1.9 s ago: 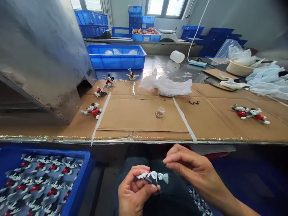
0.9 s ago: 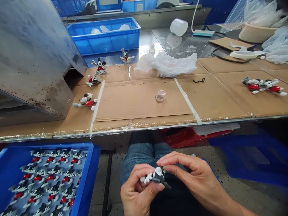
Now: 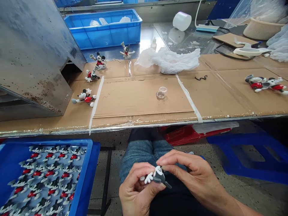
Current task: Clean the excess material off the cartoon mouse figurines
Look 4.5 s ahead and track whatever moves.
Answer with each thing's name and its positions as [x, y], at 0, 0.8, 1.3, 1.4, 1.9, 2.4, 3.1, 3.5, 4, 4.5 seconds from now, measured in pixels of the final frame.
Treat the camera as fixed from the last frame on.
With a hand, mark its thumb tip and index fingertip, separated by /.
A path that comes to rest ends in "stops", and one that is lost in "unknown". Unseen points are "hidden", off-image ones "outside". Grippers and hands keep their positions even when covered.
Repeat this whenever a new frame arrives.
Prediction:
cartoon mouse figurine with red shorts: [156, 176] [156, 175] [158, 178] [159, 177] [159, 178] [159, 183] [159, 177] [160, 181] stops
left hand: [167, 183]/[155, 174] [165, 181]/[155, 173] [166, 185]/[157, 177] [166, 185]/[157, 177] [168, 186]/[159, 178] [170, 189]/[161, 182] [162, 175]/[154, 170] [167, 187]/[160, 179] [169, 188]/[161, 181] [169, 188]/[160, 180]
right hand: [163, 162]/[160, 170] [165, 163]/[158, 163] [167, 157]/[168, 157] [168, 154]/[167, 156] [167, 164]/[176, 163] [166, 169]/[176, 175] [165, 159]/[169, 162] [164, 166]/[167, 168] [164, 169]/[172, 172] [166, 168]/[170, 163]

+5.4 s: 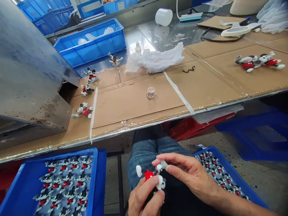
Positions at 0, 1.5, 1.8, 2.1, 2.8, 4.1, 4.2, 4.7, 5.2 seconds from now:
cartoon mouse figurine with red shorts: [153, 177] [152, 177] [152, 177] [152, 177] [153, 177] [158, 185] [158, 186] [161, 188] [156, 190]
left hand: [157, 196]/[164, 196] [156, 192]/[163, 187] [156, 192]/[164, 187] [155, 192]/[163, 185] [154, 188]/[158, 183] [164, 191]/[159, 183] [165, 192]/[159, 184] [168, 200]/[157, 186] [162, 199]/[157, 191]
right hand: [164, 166]/[157, 159] [159, 173]/[166, 182] [160, 173]/[165, 182] [158, 173]/[165, 181] [161, 166]/[170, 178] [162, 171]/[163, 164] [162, 172]/[163, 168] [162, 176]/[162, 165] [162, 184]/[158, 176]

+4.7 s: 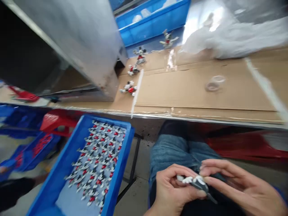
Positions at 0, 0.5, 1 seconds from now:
cartoon mouse figurine with red shorts: [196, 183] [192, 182] [186, 180]
left hand: [208, 198]/[195, 179] [200, 193]/[194, 183] [199, 192]/[188, 177]
right hand: [199, 174]/[199, 164] [201, 180]/[197, 171] [199, 172]/[196, 176]

